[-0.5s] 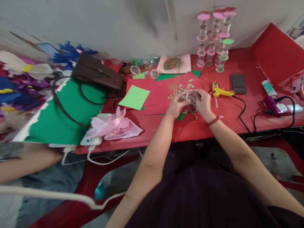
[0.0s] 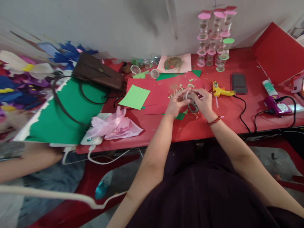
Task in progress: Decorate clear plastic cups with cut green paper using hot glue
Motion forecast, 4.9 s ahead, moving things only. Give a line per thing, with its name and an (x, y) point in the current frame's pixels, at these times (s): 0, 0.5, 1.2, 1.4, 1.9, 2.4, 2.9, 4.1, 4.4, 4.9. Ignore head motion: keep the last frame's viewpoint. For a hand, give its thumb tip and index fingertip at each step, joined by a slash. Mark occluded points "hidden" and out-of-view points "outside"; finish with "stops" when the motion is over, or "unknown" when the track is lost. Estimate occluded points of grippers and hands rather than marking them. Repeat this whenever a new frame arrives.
left hand: (191, 102)/(190, 90) (191, 102)/(190, 92) (183, 95)/(184, 86) (184, 94)/(183, 86) (191, 103)/(189, 91) (193, 103)/(189, 90) (186, 95)/(183, 85) (194, 101)/(191, 90) stops
right hand: (191, 93)/(189, 93) (194, 93)/(191, 94) (193, 88)/(192, 92) (193, 88)/(192, 92) (192, 93)/(191, 94) (194, 87)/(194, 92) (197, 84)/(196, 91) (193, 87)/(195, 93) (197, 84)/(198, 92) (193, 87)/(194, 91)

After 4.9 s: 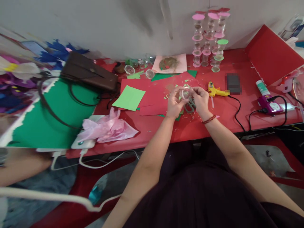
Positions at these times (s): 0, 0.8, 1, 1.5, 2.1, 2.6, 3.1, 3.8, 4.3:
left hand: (190, 100)/(184, 90) (182, 94)/(182, 90) (179, 91)/(180, 91) (179, 90)/(179, 96) (181, 93)/(183, 89) (180, 90)/(183, 91) (180, 93)/(181, 95) (185, 95)/(186, 93) (187, 96)/(185, 94)
right hand: (188, 87)/(190, 91) (185, 89)/(188, 91) (185, 93)/(187, 93) (186, 93)/(188, 92) (188, 88)/(187, 90) (184, 89)/(187, 94) (176, 101)/(177, 92) (185, 100)/(180, 90) (186, 99)/(181, 90)

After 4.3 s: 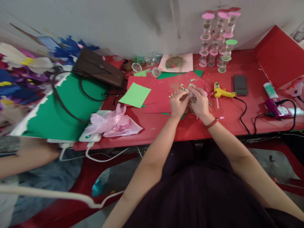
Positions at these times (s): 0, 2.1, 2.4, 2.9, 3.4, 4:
left hand: (192, 95)/(191, 93) (188, 91)/(185, 96) (188, 91)/(188, 94) (189, 97)/(191, 95) stops

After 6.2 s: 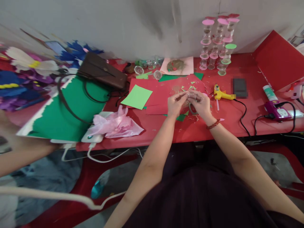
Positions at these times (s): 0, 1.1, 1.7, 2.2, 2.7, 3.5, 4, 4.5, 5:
clear plastic cup hourglass: (192, 97) (192, 95) (190, 96) (184, 96) (181, 93) (190, 94) (188, 90) (187, 92) (194, 91)
left hand: (188, 95)/(188, 93) (185, 94)/(188, 95) (185, 94)/(186, 97) (186, 92)/(184, 88) (183, 89)/(183, 89) (195, 97)/(192, 89) (194, 93)/(190, 86) (187, 90)/(186, 88) (190, 90)/(187, 90)
right hand: (187, 99)/(187, 93) (189, 99)/(189, 87) (188, 98)/(190, 87) (192, 96)/(192, 88) (236, 83)/(244, 83) (233, 84)/(247, 80) (218, 74)/(216, 68) (189, 91)/(191, 87) (192, 90)/(194, 86)

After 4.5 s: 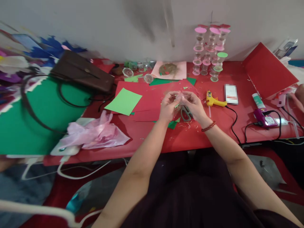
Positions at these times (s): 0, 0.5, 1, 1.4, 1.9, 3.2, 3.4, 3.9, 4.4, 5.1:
clear plastic cup hourglass: (179, 99) (186, 98) (186, 99) (185, 99) (186, 99) (181, 98) (182, 98) (179, 97) (178, 96) (174, 94)
left hand: (179, 97)/(178, 95) (182, 97)/(179, 97) (181, 100)/(183, 100) (180, 100)/(181, 102) (181, 100)/(183, 101) (178, 95)/(178, 93) (176, 93)/(178, 93) (171, 91)/(177, 95) (176, 94)/(178, 94) (173, 92)/(173, 88)
right hand: (181, 98)/(183, 94) (184, 97)/(186, 93) (184, 97)/(187, 94) (183, 98)/(187, 95) (185, 97)/(189, 95) (178, 104)/(182, 94) (181, 102)/(184, 93) (175, 106)/(178, 98) (177, 102)/(183, 100) (186, 97)/(186, 97)

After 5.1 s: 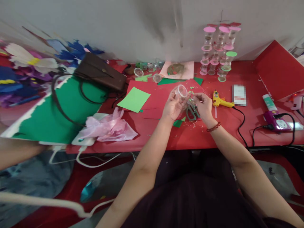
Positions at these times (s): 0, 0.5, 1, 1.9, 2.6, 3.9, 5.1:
clear plastic cup hourglass: (181, 94) (186, 97) (185, 97) (189, 99) (187, 101) (174, 95) (177, 98)
gray-green handled scissors: (191, 110) (191, 110) (191, 110) (191, 110) (191, 110) (190, 107) (189, 101)
left hand: (180, 92)/(179, 87) (187, 96)/(185, 92) (185, 95)/(184, 92) (189, 98)/(189, 92) (189, 103)/(189, 96) (178, 95)/(175, 88) (177, 93)/(175, 96)
right hand: (193, 97)/(193, 96) (188, 98)/(189, 100) (199, 92)/(199, 100) (191, 96)/(192, 94) (190, 97)/(190, 96) (192, 113)/(195, 102) (185, 108)/(190, 99)

